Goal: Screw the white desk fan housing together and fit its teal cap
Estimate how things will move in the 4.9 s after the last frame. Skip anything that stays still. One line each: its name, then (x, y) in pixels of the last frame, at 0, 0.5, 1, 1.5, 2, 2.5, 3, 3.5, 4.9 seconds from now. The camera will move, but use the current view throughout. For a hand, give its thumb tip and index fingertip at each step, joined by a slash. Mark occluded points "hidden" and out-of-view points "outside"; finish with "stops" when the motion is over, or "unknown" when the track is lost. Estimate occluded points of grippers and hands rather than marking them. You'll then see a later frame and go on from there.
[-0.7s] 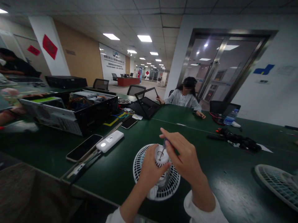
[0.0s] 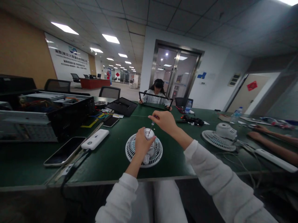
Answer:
right hand: (149, 116)/(152, 119) (147, 119)/(153, 121) (150, 119)/(152, 122) (152, 119)/(150, 121) (150, 117)/(146, 116) (152, 117)/(149, 116) (150, 118)/(145, 111) (155, 118)/(146, 115) (149, 119)/(145, 116)

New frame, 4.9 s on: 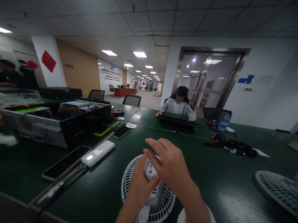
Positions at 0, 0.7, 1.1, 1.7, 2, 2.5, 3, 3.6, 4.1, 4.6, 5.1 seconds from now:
screwdriver with purple-blue handle: (153, 154) (154, 150) (155, 150) (155, 150) (154, 150) (153, 152) (154, 150) stops
right hand: (148, 149)/(145, 142) (155, 148)/(147, 137) (152, 149)/(148, 138) (153, 150)/(145, 139) (149, 149)/(145, 136) (147, 151)/(143, 142) (153, 148)/(145, 135) (154, 149)/(147, 137) (154, 147)/(151, 143) (152, 149)/(151, 144) (154, 152)/(146, 137)

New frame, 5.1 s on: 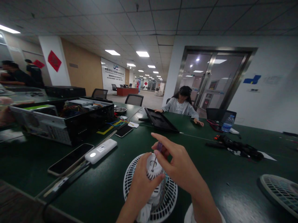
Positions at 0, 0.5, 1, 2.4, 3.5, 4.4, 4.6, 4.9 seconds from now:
right hand: (157, 151)/(149, 136) (156, 146)/(153, 138) (155, 147)/(150, 139) (155, 149)/(150, 139) (154, 146)/(152, 139) (159, 146)/(153, 133) (153, 143)/(152, 138) (156, 144)/(151, 135)

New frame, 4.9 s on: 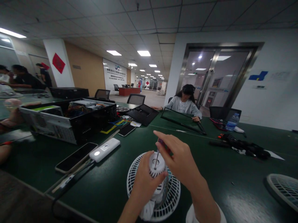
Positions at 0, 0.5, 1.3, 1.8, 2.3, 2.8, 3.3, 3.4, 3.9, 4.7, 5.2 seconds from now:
screwdriver with purple-blue handle: (159, 146) (159, 146) (149, 147) (144, 144) (138, 139) (138, 139) (138, 142) (138, 144) (140, 143) (138, 142) (140, 144)
left hand: (162, 171)/(155, 152) (163, 170)/(154, 151) (156, 172)/(150, 154) (146, 168)/(140, 150) (147, 170)/(141, 150) stops
right hand: (158, 142)/(153, 133) (157, 144)/(153, 136) (150, 148)/(143, 139) (140, 143)/(141, 141) (135, 138)/(133, 129) (136, 136)/(136, 131) (136, 140)/(134, 135) (137, 140)/(133, 135) (141, 137)/(137, 131) (138, 141)/(133, 132) (140, 139)/(135, 133)

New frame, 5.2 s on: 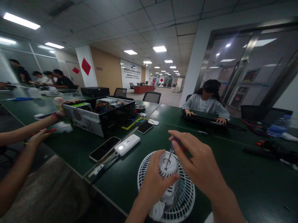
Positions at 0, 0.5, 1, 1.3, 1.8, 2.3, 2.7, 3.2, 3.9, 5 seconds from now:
right hand: (173, 141)/(166, 134) (174, 142)/(166, 130) (174, 141)/(168, 135) (169, 140)/(169, 137) (168, 140)/(167, 134) (173, 141)/(166, 134) (173, 139)/(168, 126) (172, 142)/(165, 131) (167, 141)/(166, 139) (170, 139)/(166, 134)

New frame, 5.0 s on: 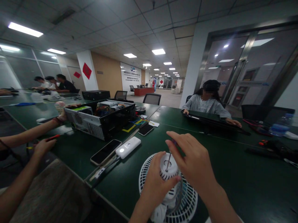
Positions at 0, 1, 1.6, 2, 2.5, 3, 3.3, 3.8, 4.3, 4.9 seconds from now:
screwdriver with purple-blue handle: (173, 146) (170, 146) (172, 146) (171, 146) (174, 146) (175, 145) (177, 147) (179, 149) (175, 148) (173, 145)

